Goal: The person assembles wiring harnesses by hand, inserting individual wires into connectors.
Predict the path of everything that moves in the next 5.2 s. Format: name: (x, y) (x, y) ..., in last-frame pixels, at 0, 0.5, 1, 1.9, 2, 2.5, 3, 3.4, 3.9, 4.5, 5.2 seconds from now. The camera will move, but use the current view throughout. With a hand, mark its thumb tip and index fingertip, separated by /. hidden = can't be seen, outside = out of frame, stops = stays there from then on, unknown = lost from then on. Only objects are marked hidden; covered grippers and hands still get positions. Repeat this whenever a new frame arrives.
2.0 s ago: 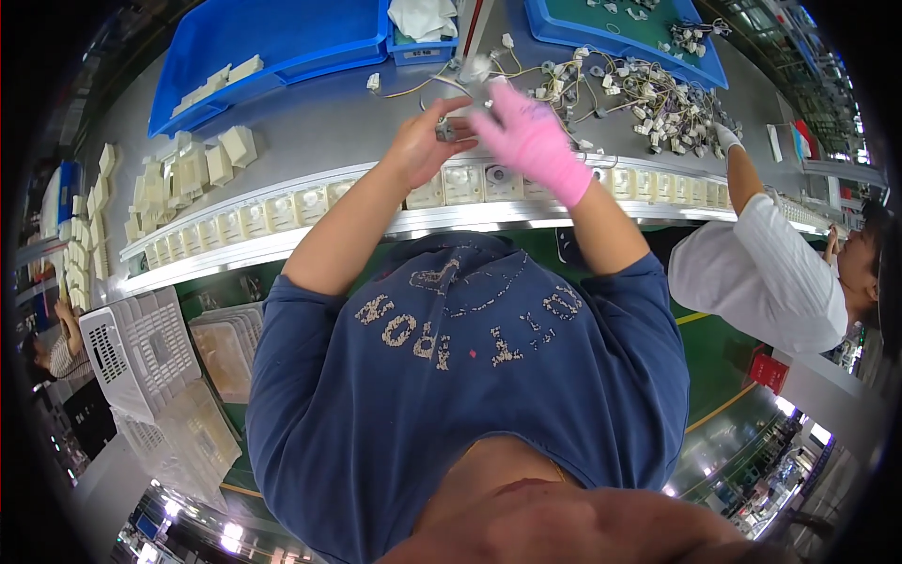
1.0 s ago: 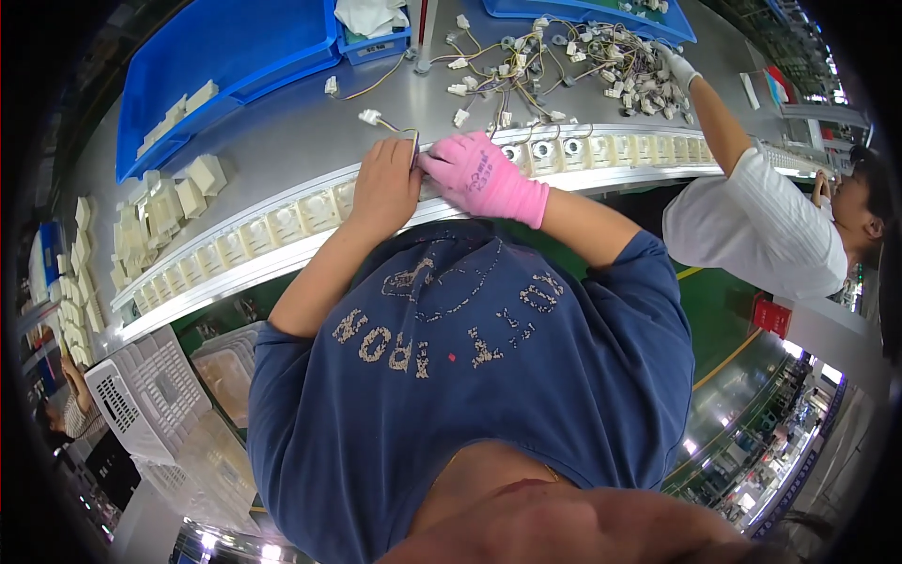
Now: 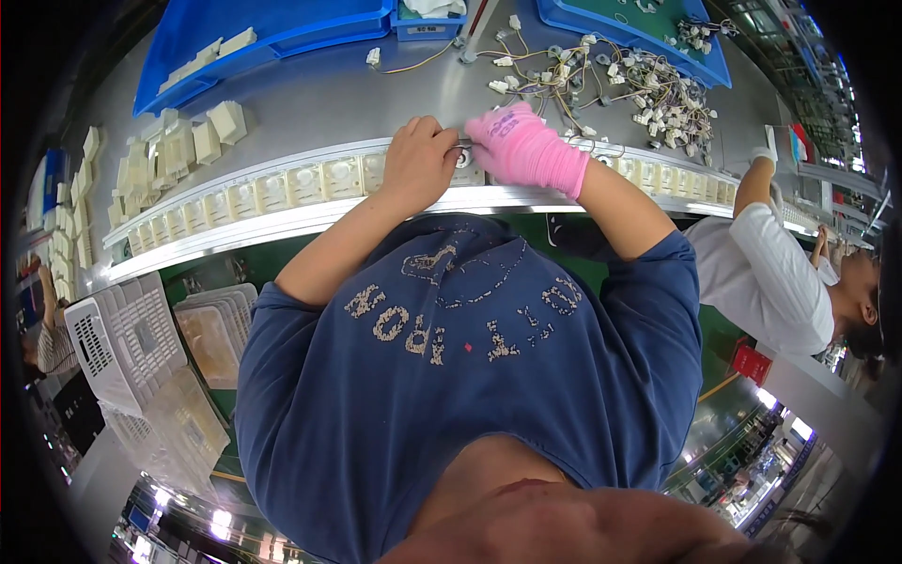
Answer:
small round motor with wires and white connector: (455, 44) (455, 44) (455, 44) (455, 44) (455, 44) (455, 44) (476, 55) (528, 32) (434, 92) (429, 120) (440, 128)
left hand: (456, 152)/(453, 144) (456, 150)/(453, 144) (456, 151)/(454, 145) (456, 152)/(460, 143) (459, 152)/(462, 142) (459, 152)/(458, 146) (455, 153)/(453, 148) (450, 144)/(452, 139) (434, 89)/(453, 108) (428, 99)/(434, 118) (417, 110)/(415, 127)
right hand: (480, 152)/(482, 136) (494, 150)/(491, 131) (470, 147)/(477, 135) (486, 147)/(488, 138) (486, 149)/(490, 139) (461, 64)/(448, 47) (483, 64)/(482, 51) (518, 41)/(522, 35) (441, 98)/(410, 36) (431, 143)/(408, 76) (439, 144)/(436, 115)

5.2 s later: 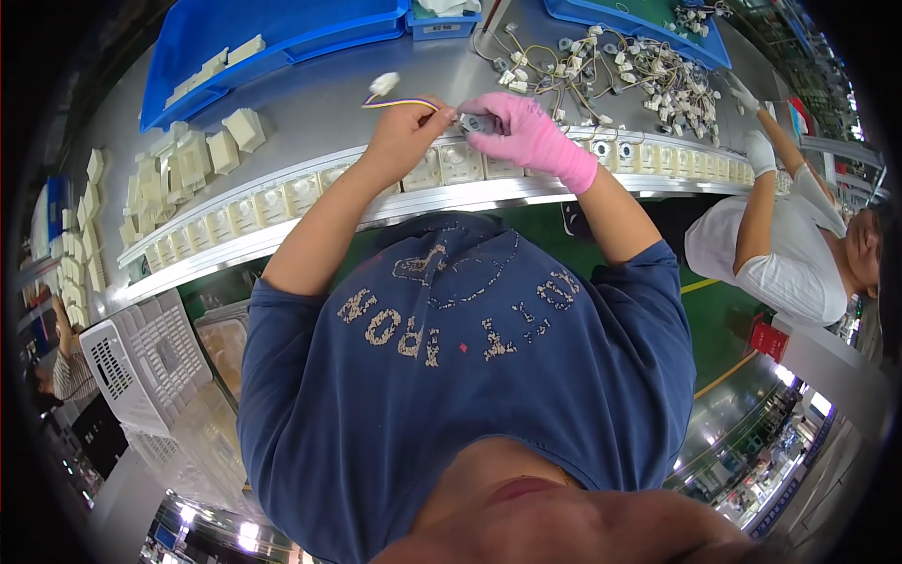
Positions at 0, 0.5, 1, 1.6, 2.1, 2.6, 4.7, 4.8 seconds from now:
small round motor with wires and white connector: (472, 123) (467, 141) (445, 146) (442, 152) (456, 145) (453, 148) (456, 155) (456, 155)
left hand: (448, 107)/(445, 123) (454, 134)/(439, 142) (437, 152)/(434, 146) (434, 150)/(435, 143) (440, 150)/(434, 137) (444, 150)/(442, 147) (454, 156)/(453, 145) (452, 155)/(450, 145)
right hand: (472, 139)/(465, 110) (462, 152)/(454, 130) (458, 171)/(452, 149) (446, 171)/(451, 157) (484, 101)/(474, 108) (462, 149)/(463, 135) (547, 90)/(549, 88) (549, 82)/(551, 79)

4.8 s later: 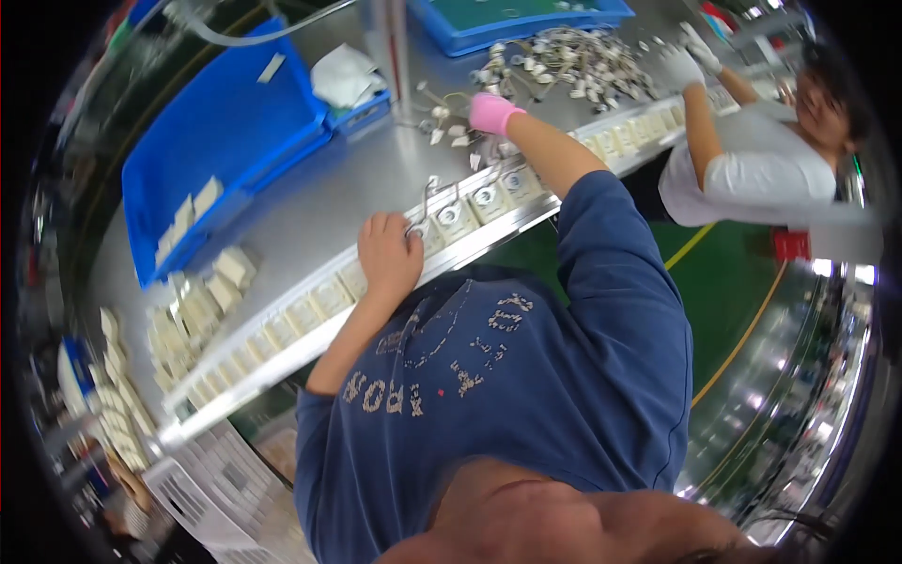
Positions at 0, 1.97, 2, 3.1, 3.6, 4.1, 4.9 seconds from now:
small round motor with wires and white connector: (468, 107) (385, 254) (384, 256) hidden (387, 251) (379, 248) (386, 253)
left hand: (415, 233)/(410, 225) (383, 251)/(378, 244) stops
right hand: (477, 120)/(478, 116) (407, 256)/(399, 242) (406, 258)/(397, 244) (385, 244)/(361, 234) (411, 240)/(401, 230) (400, 238)/(392, 230) (423, 136)/(423, 121)

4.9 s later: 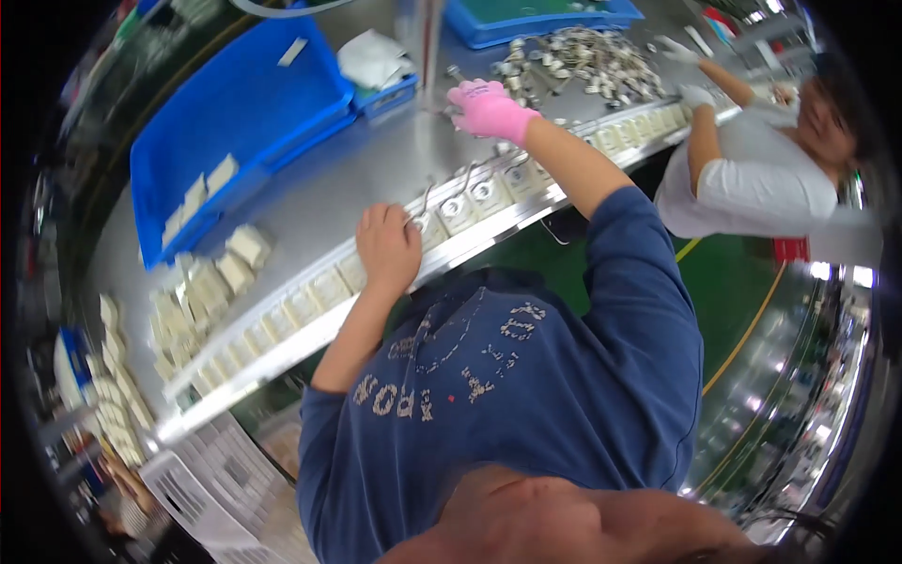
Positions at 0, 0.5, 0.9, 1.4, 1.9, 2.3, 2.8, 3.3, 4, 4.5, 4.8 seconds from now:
small round motor with wires and white connector: hidden (496, 92) (535, 55) (424, 110) (343, 221) (349, 201) (369, 250) (375, 248) stops
left hand: (409, 224)/(404, 219) (397, 233)/(393, 229) (393, 231)/(391, 225) (395, 170)/(368, 125) (346, 181)/(375, 175) (350, 185)/(365, 201) (381, 242)/(375, 241) (382, 248)/(378, 236) (384, 242)/(376, 236) stops
right hand: (451, 121)/(450, 108) (496, 113)/(494, 103) (518, 48)/(508, 47) (406, 115)/(385, 117) (372, 153)/(375, 127) (359, 201)/(363, 178) (391, 251)/(385, 231) (399, 258)/(395, 243) (402, 234)/(385, 225) (413, 232)/(404, 219) (401, 230)/(399, 217)

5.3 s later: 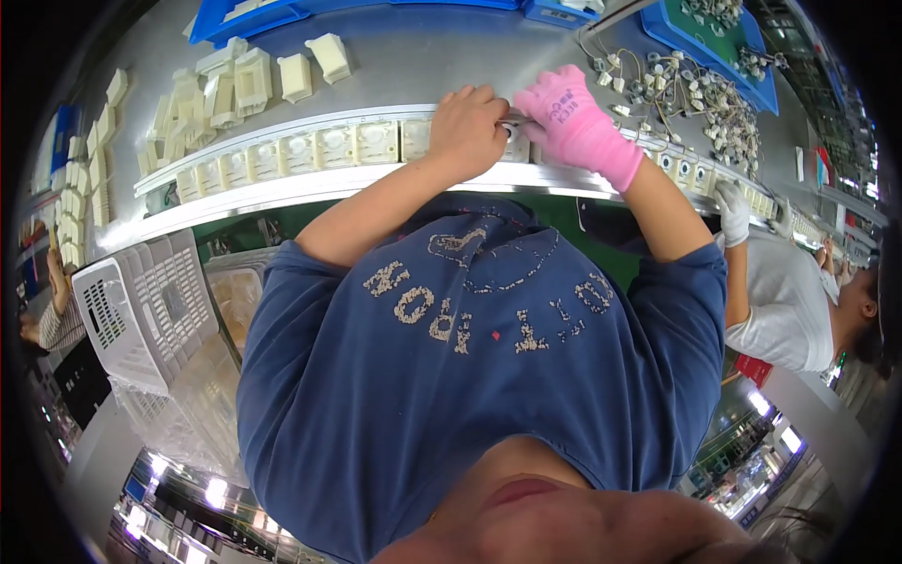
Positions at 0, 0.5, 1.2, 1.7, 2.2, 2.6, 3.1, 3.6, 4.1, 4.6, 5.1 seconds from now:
small round motor with wires and white connector: (596, 55) (589, 45) (605, 25) (498, 80) (459, 130) (461, 121) (463, 131) (465, 128) (470, 126) (467, 127) hidden
row of cream plastic housings: (376, 142) (376, 142) (376, 142) (376, 142) (376, 142) (376, 142) (376, 142) (376, 142) (376, 142) (376, 142) (337, 149)
left hand: (498, 124)/(500, 116) (497, 130)/(497, 121) (516, 112)/(508, 107) (478, 67)/(464, 88) (448, 134)/(450, 125) (453, 127)/(451, 116) (458, 129)/(455, 120) (460, 126)/(456, 118) (461, 125)/(459, 118) (457, 123)/(461, 115) (195, 118)/(174, 111)
right hand: (527, 130)/(523, 114) (577, 59)/(579, 50) (601, 46)/(599, 14) (493, 104)/(493, 66) (466, 153)/(466, 125) (467, 143)/(468, 127) (481, 130)/(469, 105) (488, 133)/(488, 116) (489, 129)/(485, 115) (485, 127)/(487, 114) (464, 130)/(467, 96)

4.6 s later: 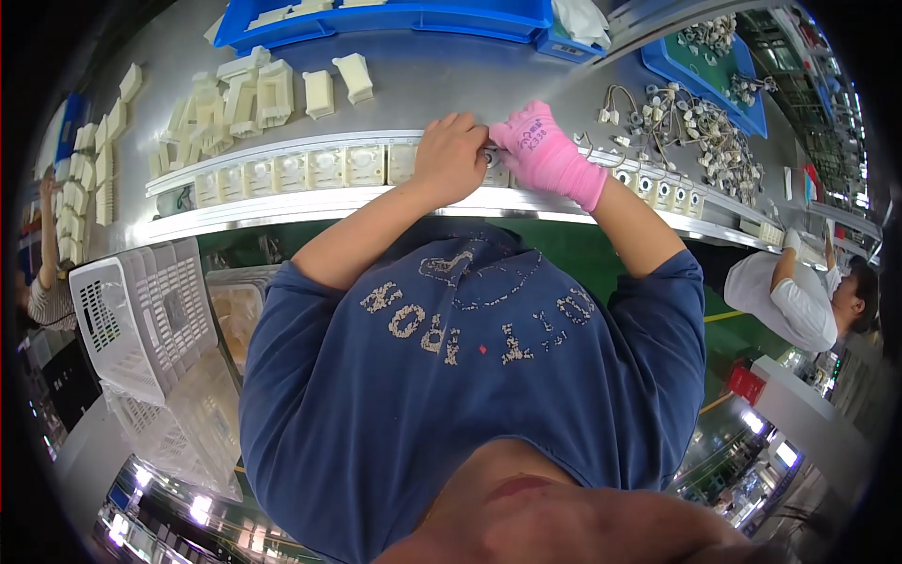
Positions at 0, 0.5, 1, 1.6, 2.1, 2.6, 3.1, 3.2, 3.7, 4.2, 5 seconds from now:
small round motor with wires and white connector: (623, 178) (623, 178) (693, 202) hidden hidden hidden hidden hidden hidden (735, 216) (735, 216)
small round motor with wires and white connector: (599, 175) (599, 175) (674, 195) hidden hidden hidden hidden hidden hidden (722, 211) (722, 211)
small round motor with wires and white connector: hidden hidden (636, 186) (681, 197) (709, 206) (709, 206) (709, 206) (709, 206) (709, 206) (709, 206) hidden
small round motor with wires and white connector: hidden hidden (622, 181) (702, 202) (702, 202) (702, 202) (702, 202) (702, 202) (702, 202) (702, 202) hidden
small round motor with wires and white connector: (492, 155) hidden hidden (698, 201) (698, 201) (698, 201) (698, 201) (698, 201) hidden hidden hidden
small round motor with wires and white connector: hidden hidden hidden (665, 126) (754, 115) (727, 119) (699, 154) (695, 161) (673, 179) (656, 183) (656, 187)
row of cream plastic housings: (366, 165) (365, 168) (486, 167) (675, 201) stops
left hand: (480, 151)/(484, 143) (216, 123)/(196, 112) (280, 120)/(276, 118) (448, 113)/(437, 117) (488, 74)/(485, 79) (669, 152)/(662, 158) (689, 131)/(690, 152) (691, 135)/(691, 154) (672, 173)/(662, 172) (651, 185)/(655, 180) (652, 183)/(652, 177)
right hand: (505, 156)/(508, 144) (488, 158)/(492, 126) (523, 151)/(535, 129) (662, 144)/(660, 140) (747, 111)/(743, 108) (735, 117)/(730, 106) (720, 156)/(699, 123) (714, 158)/(693, 127) (675, 189)/(676, 171) (659, 202)/(662, 190) (667, 195)/(666, 182)

